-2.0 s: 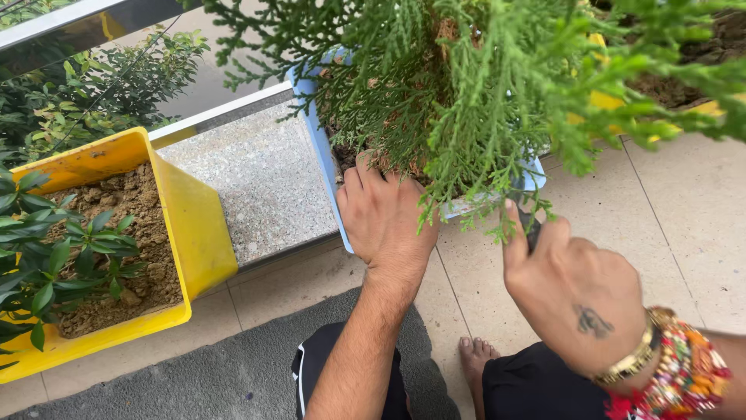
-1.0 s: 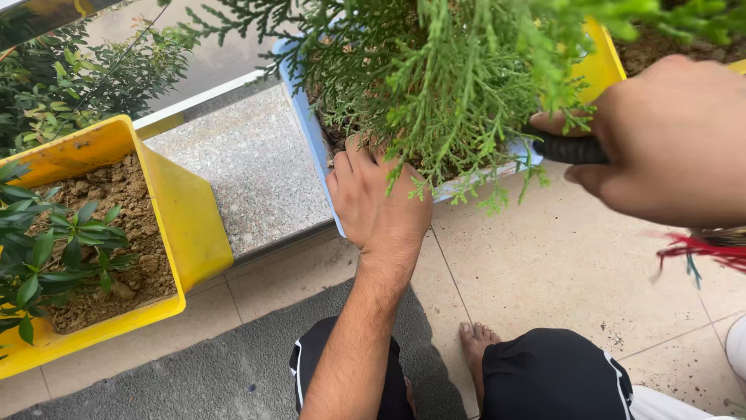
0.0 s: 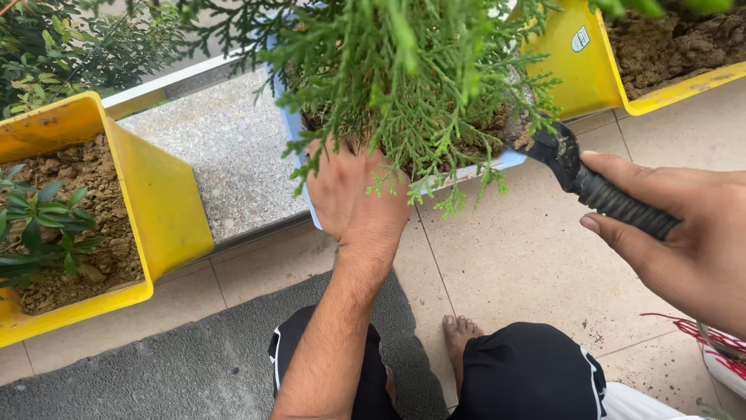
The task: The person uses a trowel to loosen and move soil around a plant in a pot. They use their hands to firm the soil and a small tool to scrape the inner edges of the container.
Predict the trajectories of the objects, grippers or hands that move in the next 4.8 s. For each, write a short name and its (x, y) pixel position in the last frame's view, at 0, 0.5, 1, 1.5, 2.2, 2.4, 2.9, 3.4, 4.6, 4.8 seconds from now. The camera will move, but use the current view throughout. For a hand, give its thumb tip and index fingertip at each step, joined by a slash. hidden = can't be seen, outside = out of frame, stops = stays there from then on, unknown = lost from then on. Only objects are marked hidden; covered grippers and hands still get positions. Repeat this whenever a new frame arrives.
metal trowel with black ribbed handle: (557, 148) (507, 135) (525, 119) (565, 132) (540, 112) (508, 129) (517, 137) (489, 127) (560, 263) (558, 248)
light blue square pot with thuja plant: (394, 111) (394, 111) (394, 111) (394, 111) (394, 111) (394, 111) (394, 111) (393, 116) (363, 154) (375, 149)
left hand: (377, 168)/(371, 166) (374, 170)/(370, 171) (379, 172)/(369, 147) (385, 164)/(375, 131) (388, 164)/(368, 110) (394, 166)/(378, 117) (367, 173)/(360, 170) (387, 202)/(377, 191) (415, 259)/(388, 247) (443, 252)/(417, 248)
right hand: (592, 223)/(589, 156) (530, 207)/(527, 153) (555, 141)/(538, 107) (628, 168)/(559, 137) (573, 185)/(560, 139) (529, 164)/(531, 139) (544, 213)/(544, 152) (504, 192)/(509, 140) (655, 303)/(621, 267) (648, 289)/(612, 254)

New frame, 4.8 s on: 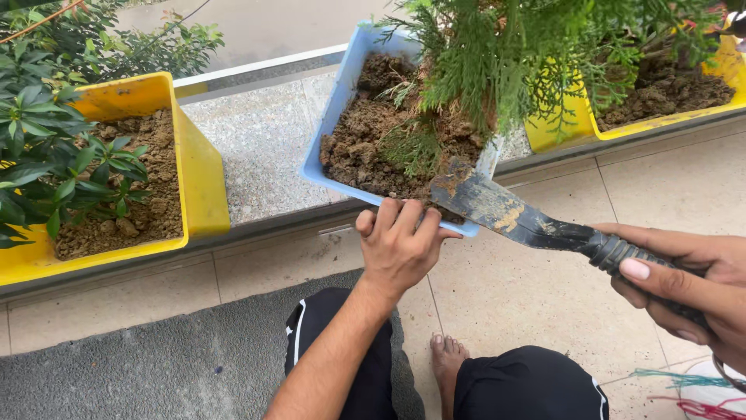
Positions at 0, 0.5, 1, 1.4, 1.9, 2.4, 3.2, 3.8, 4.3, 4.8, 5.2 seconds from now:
metal trowel with black ribbed handle: (554, 233) (504, 198) (445, 204) (477, 200) (430, 203) (429, 208) (447, 206) (438, 169) (449, 165) (441, 174) (451, 178)
light blue square pot with thuja plant: (408, 128) (420, 121) (424, 114) (427, 115) (422, 114) (418, 117) (412, 113) (415, 111) (420, 111) stops
left hand: (456, 224)/(433, 218) (333, 158)/(312, 129) (329, 145)/(335, 117) (333, 148)/(336, 116) (333, 152)/(336, 118) (323, 135)/(327, 115) (323, 132)/(328, 113) (330, 133)/(331, 110) (335, 136)/(344, 120) stops
right hand: (628, 265)/(599, 241) (549, 191)/(552, 210) (484, 217)/(477, 234) (529, 189)/(530, 218) (475, 211)/(464, 229) (487, 221)/(473, 239) (486, 231)/(467, 213) (448, 249)/(450, 199) (452, 257)/(459, 207) (448, 248)/(455, 198) (471, 265)/(479, 216)

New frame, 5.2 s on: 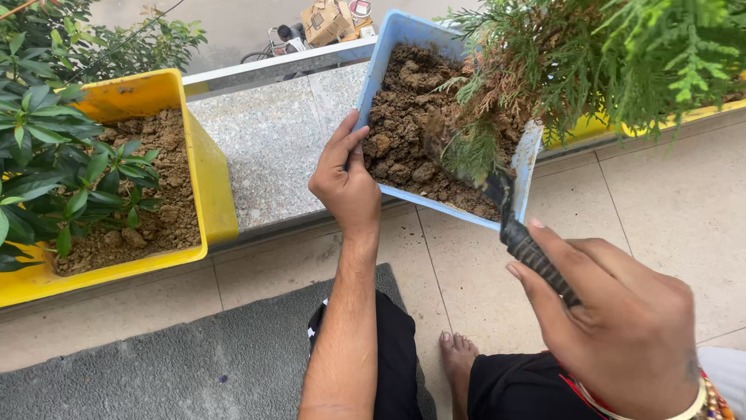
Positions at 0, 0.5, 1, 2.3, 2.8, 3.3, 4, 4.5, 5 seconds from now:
metal trowel with black ribbed handle: (499, 189) (486, 164) (576, 188) (552, 185) (499, 219) (544, 169) (585, 231) (514, 221) (508, 175)
light blue square pot with thuja plant: (450, 119) (449, 123) (452, 125) (450, 122) (455, 122) (440, 126) (435, 139) stops
left hand: (355, 142)/(366, 127) (357, 143)/(368, 130) (359, 146)/(371, 132) (355, 147)/(366, 134) (350, 161)/(364, 136) (354, 196)/(368, 182) (367, 219)/(376, 195) (371, 221)/(375, 192) (374, 221)/(377, 193)
right hand: (523, 279)/(533, 229) (517, 202)/(565, 175) (655, 287)/(680, 276) (657, 285)/(671, 276) (437, 267)/(457, 282) (485, 204)/(508, 229) (625, 368)/(657, 376) (584, 317)/(647, 324) (555, 213)/(594, 247)

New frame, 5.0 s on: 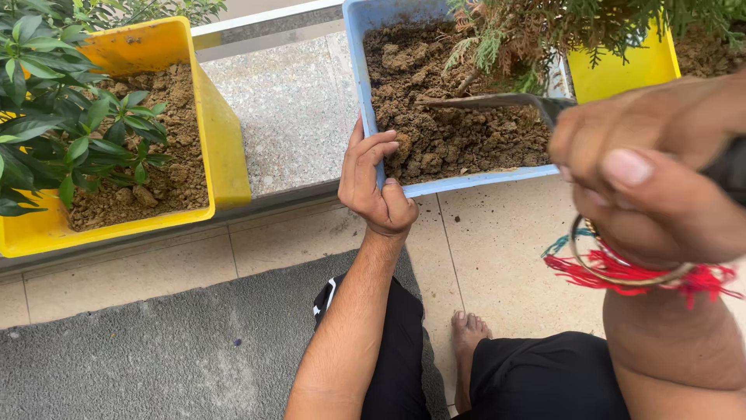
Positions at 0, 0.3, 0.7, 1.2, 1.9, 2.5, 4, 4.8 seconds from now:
metal trowel with black ribbed handle: (542, 105) (535, 132) (583, 99) (499, 120) (502, 90) (533, 97) (508, 137) (454, 158)
light blue square pot with thuja plant: (457, 91) (458, 90) (461, 86) (463, 81) (462, 81) (462, 85) (463, 86) (477, 99)
left hand: (390, 178)/(395, 148) (388, 181)/(392, 147) (388, 180)/(389, 147) (388, 181)/(392, 149) (389, 180)/(393, 148) (388, 182)/(392, 148) (388, 182)/(374, 123) (543, 335)/(542, 292)
right hand: (596, 146)/(640, 189) (606, 193)/(681, 224) (666, 171)/(715, 203) (562, 141)/(594, 136) (551, 113)/(583, 121) (616, 142)/(657, 142) (533, 236)/(599, 244) (476, 221)/(466, 162)

